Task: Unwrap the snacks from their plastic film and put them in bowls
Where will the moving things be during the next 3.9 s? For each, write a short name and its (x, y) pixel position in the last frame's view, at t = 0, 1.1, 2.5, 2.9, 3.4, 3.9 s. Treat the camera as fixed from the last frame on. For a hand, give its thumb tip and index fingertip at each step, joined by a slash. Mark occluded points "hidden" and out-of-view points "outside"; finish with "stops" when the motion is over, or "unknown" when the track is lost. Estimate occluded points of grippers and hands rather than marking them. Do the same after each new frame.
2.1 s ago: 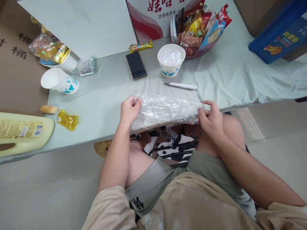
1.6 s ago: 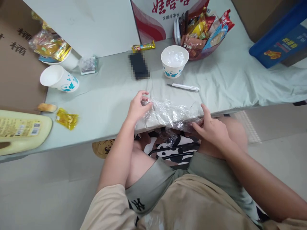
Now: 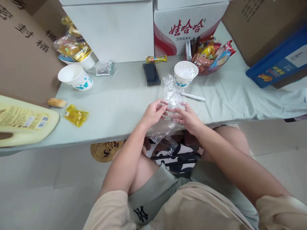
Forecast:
clear plastic film sheet: (168, 109) (159, 99) (179, 123) (178, 121) (180, 122) (182, 124)
left hand: (169, 106)/(168, 106) (158, 96)/(153, 91) (172, 115)/(169, 118) (174, 114)/(170, 114) (174, 118)/(172, 114) (175, 119)/(172, 115)
right hand: (174, 108)/(177, 105) (170, 126)/(164, 119) (192, 118)/(188, 115) (184, 116)/(184, 115) (188, 117)/(188, 115) (187, 125)/(190, 117)

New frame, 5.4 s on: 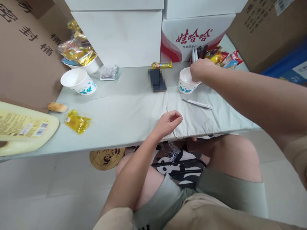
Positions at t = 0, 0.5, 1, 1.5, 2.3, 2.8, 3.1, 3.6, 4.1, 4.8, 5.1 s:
clear plastic film wrapper: (109, 72) (109, 72) (109, 72) (107, 75) (168, 111) (174, 106) (178, 103) (172, 100) (159, 97) (172, 109) (176, 106)
green and brown snack packet: (109, 73) (109, 73) (109, 73) (107, 77) (168, 112) (175, 107) (180, 104) (173, 100) (160, 96) (182, 112) (184, 108)
white utility knife: (198, 103) (198, 103) (198, 103) (198, 103) (198, 103) (194, 102) (197, 101) (185, 100) (189, 103) (200, 99) (200, 99)
left hand: (183, 119)/(181, 121) (181, 119)/(180, 122) (176, 120)/(177, 122) (173, 122)/(176, 122) (161, 109)/(157, 107) unknown
right hand: (184, 71)/(195, 73) (182, 61)/(192, 70) unknown

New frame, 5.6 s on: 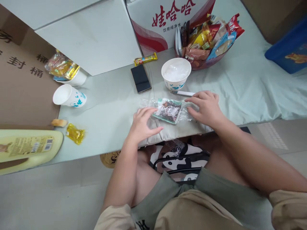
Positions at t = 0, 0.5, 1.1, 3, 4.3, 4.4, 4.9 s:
clear plastic film wrapper: (166, 113) (167, 124) (165, 125) (166, 121) (164, 120) (165, 120) (161, 120)
green and brown snack packet: (168, 111) (168, 111) (171, 115) hidden (197, 24) stops
left hand: (156, 121)/(156, 116) (144, 122)/(144, 129) (154, 111)/(154, 113) (145, 104)/(144, 108) (143, 118)/(146, 111) (142, 118)/(143, 114) (133, 111)/(130, 113)
right hand: (188, 106)/(185, 104) (189, 109)/(183, 110) (174, 125)/(164, 111) unknown

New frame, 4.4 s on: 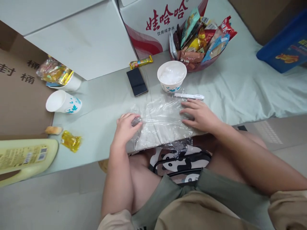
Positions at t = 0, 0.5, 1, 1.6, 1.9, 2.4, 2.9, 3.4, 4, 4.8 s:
clear plastic film wrapper: (163, 123) (159, 124) (168, 128) (157, 126) (161, 135) (168, 115) (166, 117) (164, 121) (163, 120) (166, 128)
left hand: (140, 122)/(141, 118) (131, 116)/(128, 118) (141, 112)/(137, 116) (147, 105)/(142, 110) (159, 112)/(154, 116) (159, 106)/(164, 112) (156, 113)/(156, 111) (156, 114)/(154, 107) (156, 117)/(151, 111) (156, 119)/(152, 123)
right hand: (182, 119)/(180, 114) (188, 106)/(187, 99) (194, 103)/(192, 98) (176, 139)/(165, 123) (170, 137)/(168, 134) (173, 110)/(174, 117) (175, 109)/(174, 109) (174, 107)/(174, 109) (172, 112)/(173, 94) (180, 114)/(179, 116)

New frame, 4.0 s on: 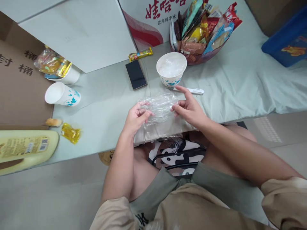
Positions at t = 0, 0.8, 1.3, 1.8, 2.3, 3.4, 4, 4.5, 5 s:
clear plastic film wrapper: (161, 114) (163, 122) (166, 111) (163, 111) (167, 112) (163, 111) (167, 70) hidden hidden
white paper bowl with teal print: (171, 69) (171, 69) (171, 69) (171, 69) (171, 69) (171, 69) (171, 69) (171, 69) (189, 69)
left hand: (153, 110)/(149, 105) (153, 112)/(150, 116) (159, 113)/(156, 112) (156, 113)/(153, 107) (155, 119)/(154, 113) (161, 114)/(155, 103) (146, 111)/(144, 108) (145, 110)/(144, 108) (141, 112)/(142, 109)
right hand: (170, 106)/(172, 88) (177, 107)/(177, 109) (174, 106)/(173, 93) (174, 107)/(170, 102) (177, 101)/(178, 96) (165, 115)/(168, 104) (169, 73)/(167, 74) (160, 55)/(162, 58) unknown

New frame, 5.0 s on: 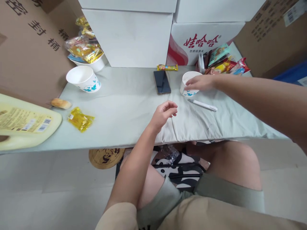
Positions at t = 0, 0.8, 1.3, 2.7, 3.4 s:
green and brown snack packet: (219, 54) (219, 54) (230, 50) hidden hidden
white paper bowl with teal print: (209, 89) (238, 96) stops
red bowl full of snacks: (222, 66) (222, 66) (232, 65) (247, 26) hidden
left hand: (177, 110)/(176, 109) (185, 103)/(178, 102) (222, 78)/(214, 58) (198, 81)/(198, 79) (192, 97)/(192, 101)

